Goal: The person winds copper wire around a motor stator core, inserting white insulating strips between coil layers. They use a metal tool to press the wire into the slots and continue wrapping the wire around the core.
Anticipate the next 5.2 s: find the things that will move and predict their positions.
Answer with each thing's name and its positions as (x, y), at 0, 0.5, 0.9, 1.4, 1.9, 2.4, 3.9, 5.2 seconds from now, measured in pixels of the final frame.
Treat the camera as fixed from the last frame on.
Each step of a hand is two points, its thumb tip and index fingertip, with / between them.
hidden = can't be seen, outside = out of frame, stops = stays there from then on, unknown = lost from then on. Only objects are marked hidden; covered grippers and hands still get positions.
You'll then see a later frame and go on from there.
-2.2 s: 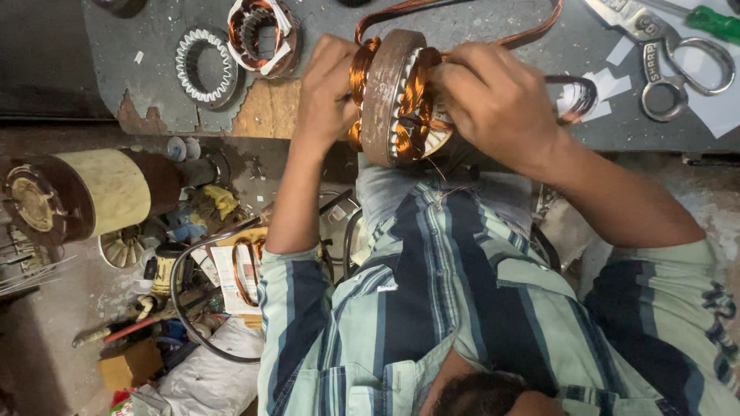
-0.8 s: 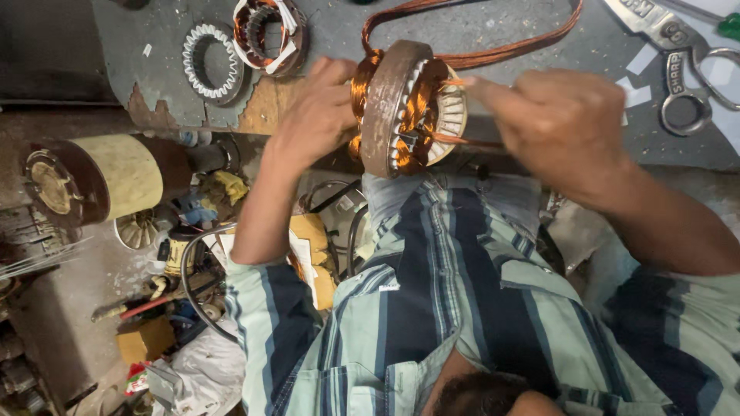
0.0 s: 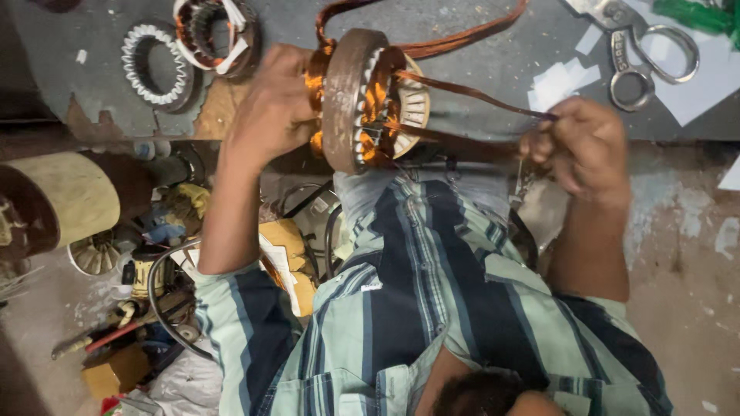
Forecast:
motor stator with copper windings: (354, 101) (349, 93) (350, 84) (352, 86) (346, 86) (340, 97) (340, 97) (367, 91)
small copper wire coil loop: (480, 118) (533, 111) (539, 111) (542, 113) (540, 117) hidden (442, 165) (417, 115)
left hand: (317, 113)/(322, 108) (336, 80)/(325, 61) (347, 99)/(342, 87) (301, 45)/(321, 14) (345, 228)/(340, 198) (456, 152)/(482, 112) (389, 219)/(391, 214) (342, 113)/(340, 89)
right hand: (565, 121)/(552, 123) (405, 81)/(393, 65) (390, 112)/(395, 52) (391, 115)/(391, 56) (387, 114)/(397, 63) (473, 104)/(478, 76) (404, 143)/(402, 118) (418, 116)/(407, 97)

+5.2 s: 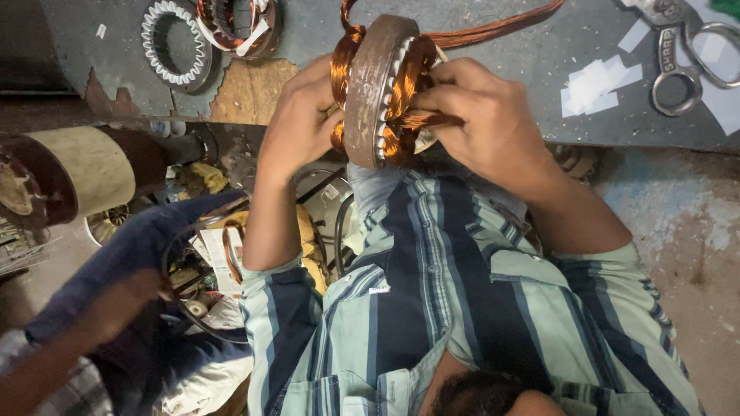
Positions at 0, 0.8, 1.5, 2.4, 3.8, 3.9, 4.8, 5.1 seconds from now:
small copper wire coil loop: (430, 118) (426, 108) (421, 114) (449, 111) (449, 111) (449, 111) (443, 103) (441, 91)
small white insulating paper piece: hidden hidden hidden (550, 103) (433, 200) (434, 184) hidden hidden
left hand: (353, 111)/(352, 87) (360, 112)/(355, 90) (354, 120)/(359, 94) (449, 231)/(461, 228) (406, 207)/(409, 199) (333, 192)/(334, 186) (353, 111)/(349, 90) (355, 115)/(353, 91)
right hand: (431, 121)/(422, 100) (423, 113)/(422, 98) (422, 119)/(418, 96) (517, 159)/(559, 105) (439, 200)/(445, 189) (441, 185)/(446, 178) (430, 125)/(429, 112) (423, 124)/(430, 113)

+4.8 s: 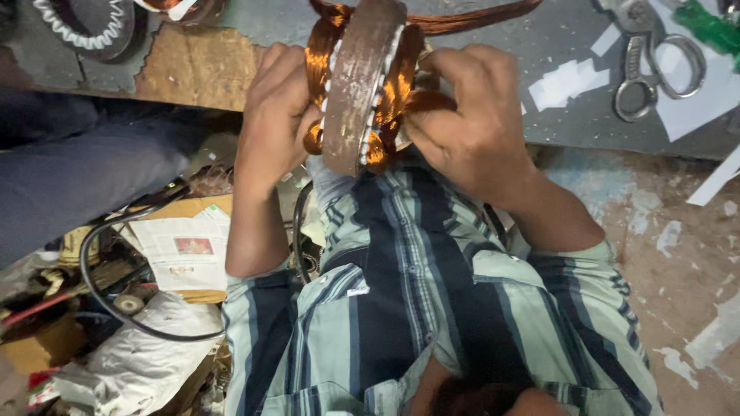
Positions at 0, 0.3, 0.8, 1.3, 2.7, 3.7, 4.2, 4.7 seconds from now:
small copper wire coil loop: (430, 102) (427, 89) (434, 114) (439, 151) stops
left hand: (330, 105)/(326, 82) (332, 110)/(332, 83) (327, 116)/(326, 91) (320, 102)/(315, 89) (364, 84)/(358, 59) (334, 77)/(333, 64) (355, 70)/(349, 46) (359, 66)/(354, 28)
right hand: (416, 125)/(417, 113) (409, 123)/(417, 113) (416, 125)/(415, 122) (473, 136)/(451, 111) (417, 95)/(426, 87) (428, 83)/(437, 73) (428, 80)/(440, 71) (426, 79)/(435, 74)

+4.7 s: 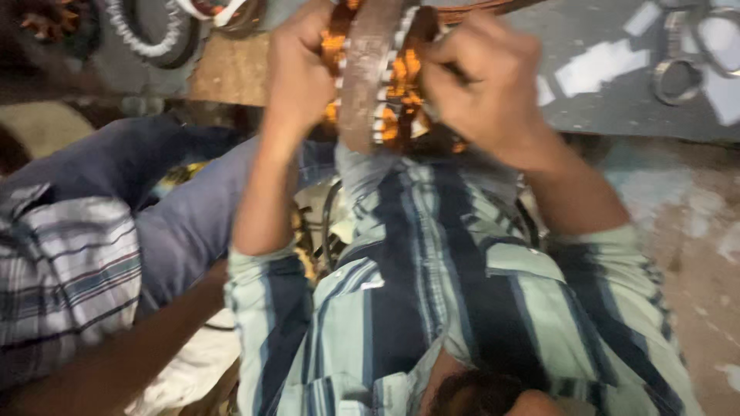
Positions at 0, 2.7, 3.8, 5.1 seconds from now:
motor stator with copper windings: (372, 72) (375, 68) (392, 41) (337, 67)
small copper wire coil loop: (423, 119) (423, 119) (423, 119) (391, 157)
left hand: (359, 51)/(352, 14) (339, 42)/(336, 19) (368, 24)/outside (359, 130)/(323, 103)
right hand: (419, 57)/(427, 51) (439, 48)/(444, 39) outside (445, 113)/(444, 86)

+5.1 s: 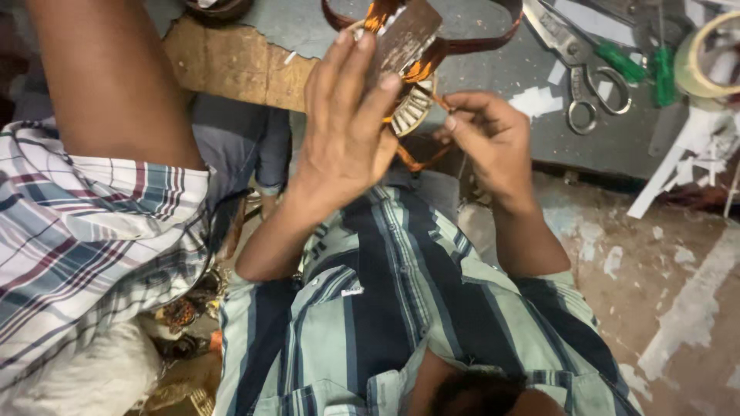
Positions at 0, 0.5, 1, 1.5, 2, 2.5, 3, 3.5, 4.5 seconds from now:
motor stator with copper windings: (402, 49) (375, 59) (393, 76) stops
small copper wire coil loop: (428, 136) (413, 132) (421, 150) (430, 155) (435, 159) (412, 148) (402, 158) (442, 144) (426, 138)
left hand: (384, 119)/(390, 74) (387, 97)/(371, 92) (388, 149)/(354, 136) (410, 178)/(416, 173) (411, 182)/(415, 179) (404, 181)/(409, 167) (397, 193)/(386, 185) (416, 178)/(417, 172) (408, 172)/(414, 155)
right hand: (450, 117)/(449, 96) (431, 111)/(419, 105) (465, 152)/(449, 155) (505, 141)/(497, 142) (497, 134)/(495, 140) (446, 175)/(439, 153) (504, 154)/(503, 146) (502, 156)/(469, 157) (438, 140)/(447, 120)

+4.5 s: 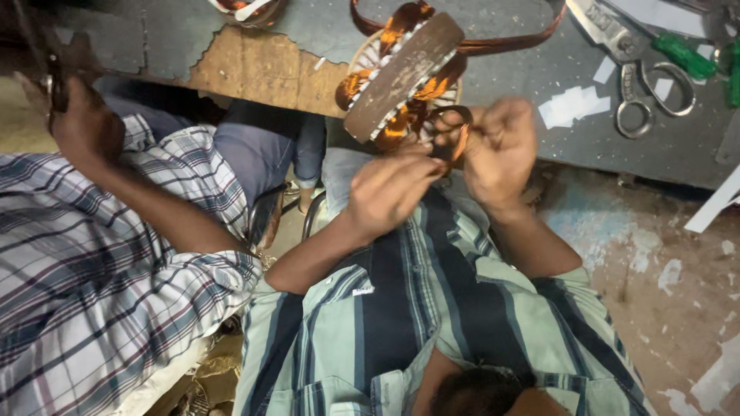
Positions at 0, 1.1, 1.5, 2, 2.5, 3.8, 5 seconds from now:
motor stator with copper windings: (402, 77) (396, 75) (397, 71) (393, 77) (389, 84) (388, 91) (403, 94)
small copper wire coil loop: (449, 136) (450, 64) hidden hidden hidden hidden hidden
left hand: (427, 173)/(433, 156) (368, 68)/(374, 50) (359, 71)/(375, 49) (349, 75)/(374, 51) (349, 84)/(356, 69) (451, 219)/(459, 213) (349, 91)/(351, 61)
right hand: (464, 137)/(473, 115) (432, 109)/(438, 91) (431, 106)/(442, 92) (425, 106)/(440, 93) (423, 110)/(440, 99) (490, 172)/(492, 140) (446, 117)/(447, 110)

